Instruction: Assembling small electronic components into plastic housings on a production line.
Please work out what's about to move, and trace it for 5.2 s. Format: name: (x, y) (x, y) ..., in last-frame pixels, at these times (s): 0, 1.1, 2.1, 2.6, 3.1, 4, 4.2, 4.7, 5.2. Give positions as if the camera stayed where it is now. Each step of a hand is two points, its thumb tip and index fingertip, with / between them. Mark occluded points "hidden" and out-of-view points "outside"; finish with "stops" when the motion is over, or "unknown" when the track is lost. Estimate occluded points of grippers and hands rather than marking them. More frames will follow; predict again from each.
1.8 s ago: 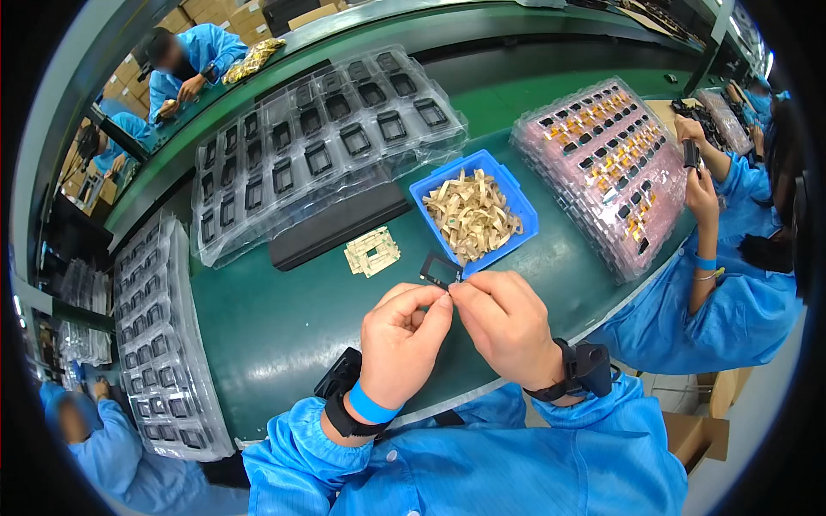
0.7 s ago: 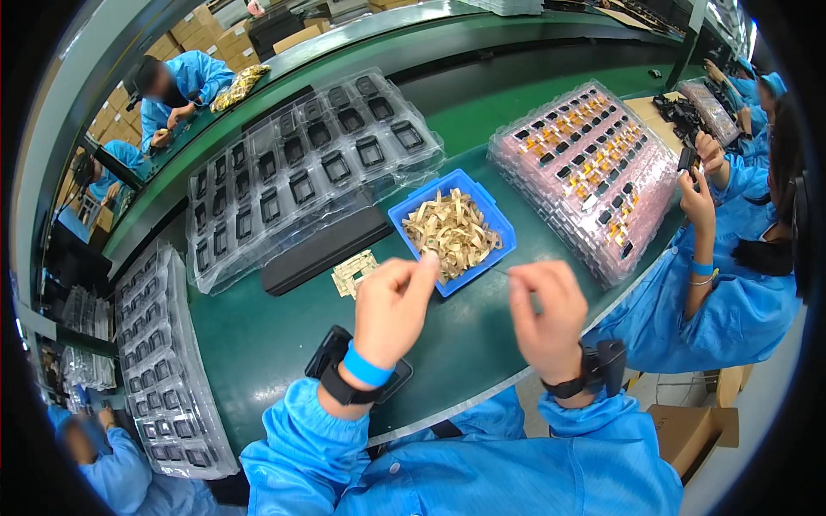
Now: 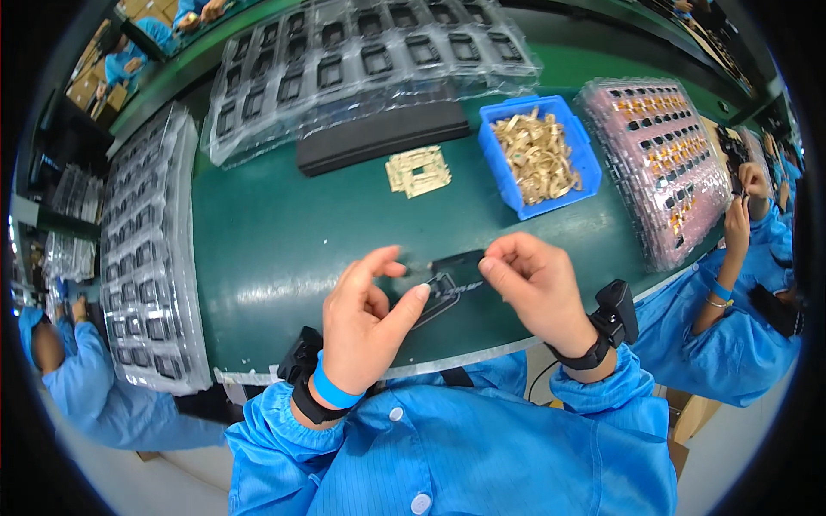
black plastic housing: (435, 299) (425, 312) (427, 315) (427, 315) (425, 313) (424, 314) (423, 314) (429, 304) (446, 315)
U-shaped adhesive frame: (457, 272) (430, 307) (431, 309) (431, 309) (430, 307) (429, 308) (428, 308) hidden hidden
left hand: (421, 299)/(408, 276) (420, 341)/(408, 327) (421, 342)/(411, 327) (421, 342)/(412, 328) (420, 341)/(411, 322) (418, 343)/(416, 311) (418, 343)/(414, 306) (429, 340)/(399, 297) (430, 295)/(432, 277)
right hand: (483, 267)/(484, 267) (452, 302)/(458, 298) (451, 301)/(457, 297) (451, 303)/(456, 300) (450, 303)/(455, 298) (449, 304)/(454, 299) (449, 305)/(453, 300) (466, 285)/(462, 273) (472, 298)/(468, 280)

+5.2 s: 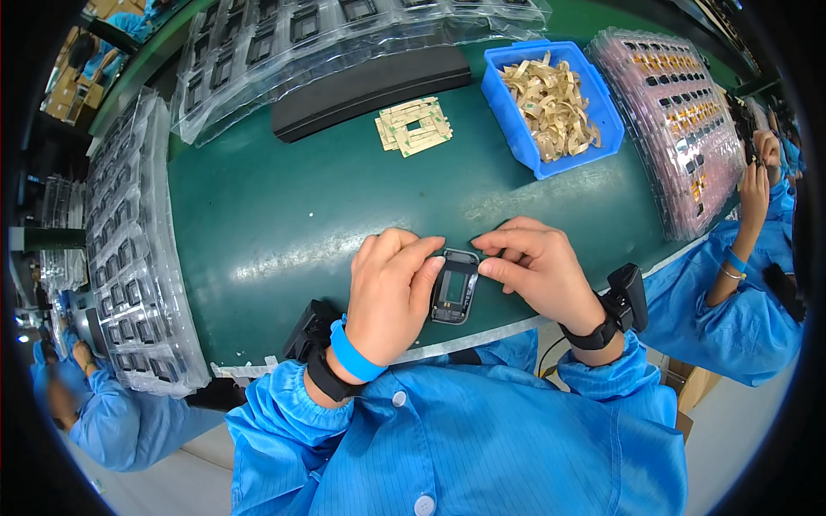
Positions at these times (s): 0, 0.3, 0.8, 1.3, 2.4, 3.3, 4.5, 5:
black plastic housing: (453, 286) (451, 286) (452, 287) (463, 277) (434, 278) (444, 280) (441, 280) (450, 277)
left hand: (435, 266)/(436, 245) (437, 264)/(438, 248) (439, 263)/(440, 254) (472, 319)/(466, 306) (442, 313)/(454, 299) (439, 314)/(451, 300) (428, 312)/(438, 303) (441, 296)/(428, 256)
right hand: (482, 268)/(477, 247) (472, 270)/(468, 252) (470, 263)/(471, 260) (490, 268)/(501, 271) (453, 277)/(444, 266) (454, 269)/(447, 261) (602, 139)/(608, 135) (537, 208)/(537, 189)

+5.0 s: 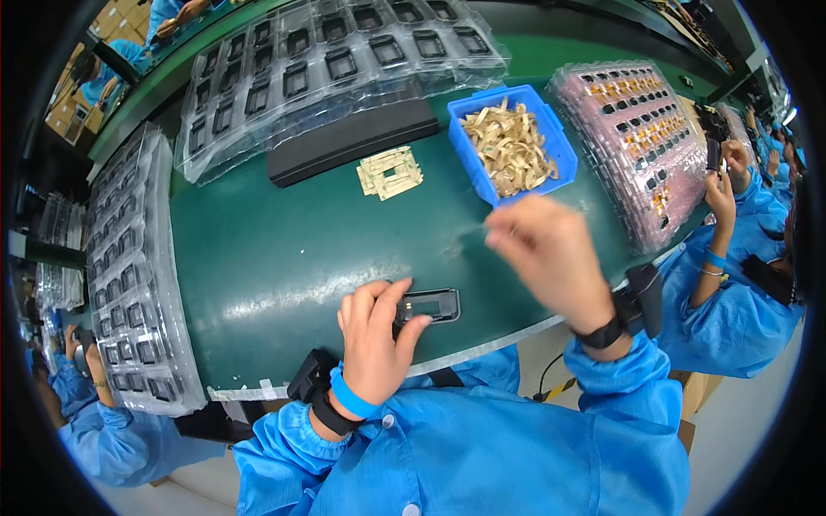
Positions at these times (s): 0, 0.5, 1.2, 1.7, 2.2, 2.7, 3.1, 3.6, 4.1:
black plastic housing: (427, 307) (429, 313) (428, 289) (421, 297) (433, 308) (442, 305) (439, 307) (438, 305) (426, 305)
tan backing paper strip: hidden hidden hidden hidden hidden (433, 296) (434, 296) (438, 303) (527, 137)
left hand: (421, 324)/(407, 289) (415, 305)/(413, 295) (411, 290)/(414, 276) (422, 326)/(401, 287) (434, 331)/(418, 301) (439, 336)/(423, 311) (441, 338)/(425, 311) (440, 334)/(422, 296) (417, 334)/(395, 282)
right hand: (500, 240)/(498, 224) (439, 302)/(443, 297) (469, 292)/(470, 285) (446, 307)/(435, 287) (435, 293)/(445, 288) (444, 295)/(463, 289) (453, 289)/(456, 286) (450, 305)/(455, 299) (533, 149)/(535, 136)

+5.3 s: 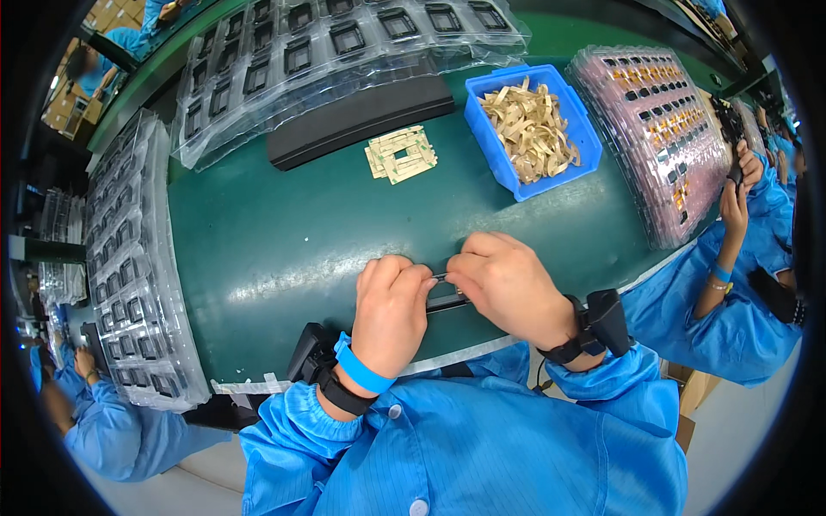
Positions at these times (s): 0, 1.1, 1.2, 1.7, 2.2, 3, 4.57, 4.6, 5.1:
black plastic housing: (443, 292) (305, 9) (316, 3) hidden hidden hidden hidden hidden hidden
black plastic housing: hidden hidden hidden hidden outside (447, 234) (423, 311) stops
left hand: (426, 285)/(426, 280) (454, 317)/(452, 305) (460, 319)/(459, 298) (472, 347)/(472, 337) (432, 311)/(428, 304) (439, 251)/(445, 256) (401, 282)/(405, 279) (402, 283)/(406, 279) (408, 279)/(423, 284)
right hand: (457, 282)/(462, 280) outside/(325, 2) outside outside outside (449, 293)/(447, 283) (416, 280)/(421, 273) (416, 281)/(421, 274) (429, 290)/(428, 280)

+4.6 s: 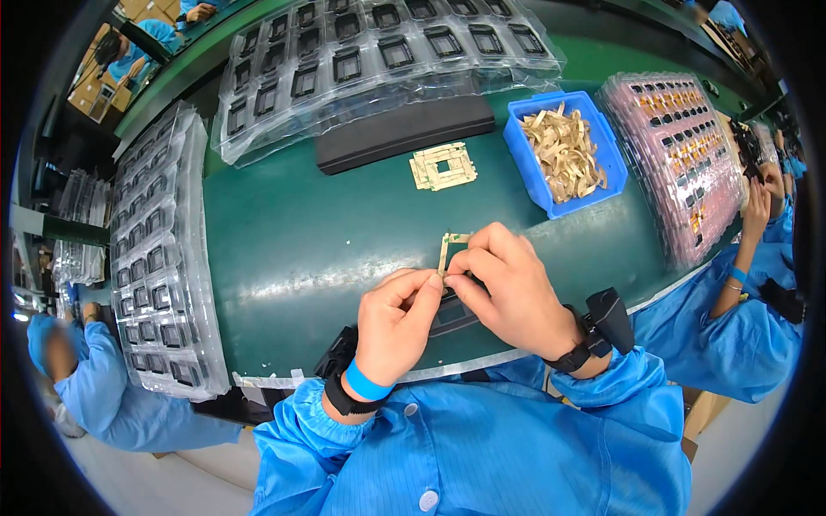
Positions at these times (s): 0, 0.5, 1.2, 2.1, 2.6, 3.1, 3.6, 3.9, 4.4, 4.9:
U-shaped adhesive frame: (456, 252) (469, 253) (476, 253) (518, 219) (604, 211) (597, 220) (489, 287) (471, 304) (456, 313) (456, 314)
left hand: (439, 284)/(442, 281) (445, 280)/(458, 287) (447, 277)/(458, 278) (503, 259)/(507, 265) (536, 216)/(534, 216) (550, 202)/(535, 213) (463, 289)/(459, 292) (437, 341)/(418, 298) (439, 350)/(426, 322) (439, 347)/(431, 332)
right hand: (453, 283)/(459, 277) (464, 292)/(465, 282) (538, 224)/(529, 211) (522, 271)/(530, 252) (622, 223)/(623, 218) (590, 248)/(604, 234) (510, 280)/(512, 271) (492, 299)/(494, 299) (474, 313)/(476, 309) (475, 313)/(479, 309)

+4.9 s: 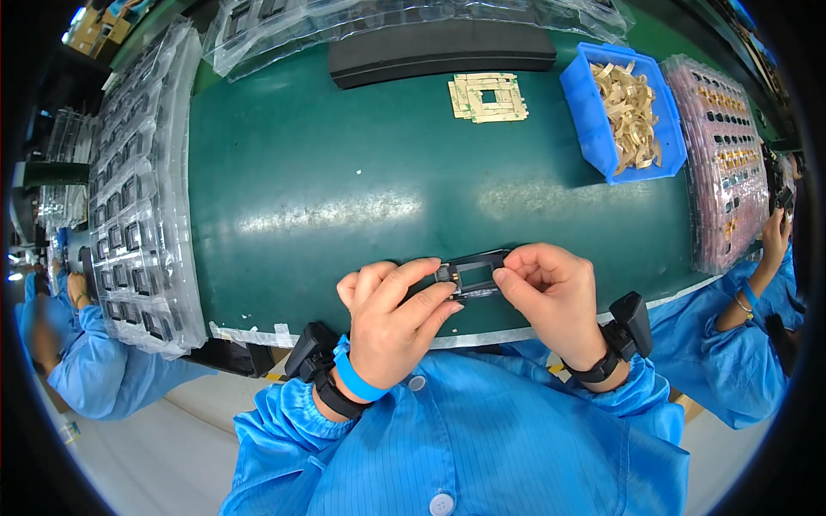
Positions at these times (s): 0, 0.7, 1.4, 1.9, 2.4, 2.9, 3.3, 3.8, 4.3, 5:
black plastic housing: (467, 277) (467, 277) (467, 276) (475, 272) (476, 271) (478, 272) (455, 270) (455, 270) (441, 276) (457, 270)
tan backing paper strip: hidden hidden hidden hidden hidden hidden hidden (449, 257) (484, 257) (540, 256)
left hand: (451, 311)/(446, 293) (451, 312)/(449, 292) (452, 311)/(454, 275) (476, 327)/(449, 266) (464, 248)/(466, 228) (472, 247)/(473, 229) (448, 310)/(464, 296) (444, 313)/(459, 296) (451, 312)/(462, 292) (438, 306)/(457, 294)
right hand: (500, 277)/(505, 272) (499, 278)/(507, 274) (499, 277)/(504, 271) (520, 253)/(515, 236) (498, 254)/(498, 241) (500, 243)/(507, 244) (501, 278)/(515, 284) (494, 290)/(470, 269) (449, 270)/(445, 259) (559, 247)/(554, 242)

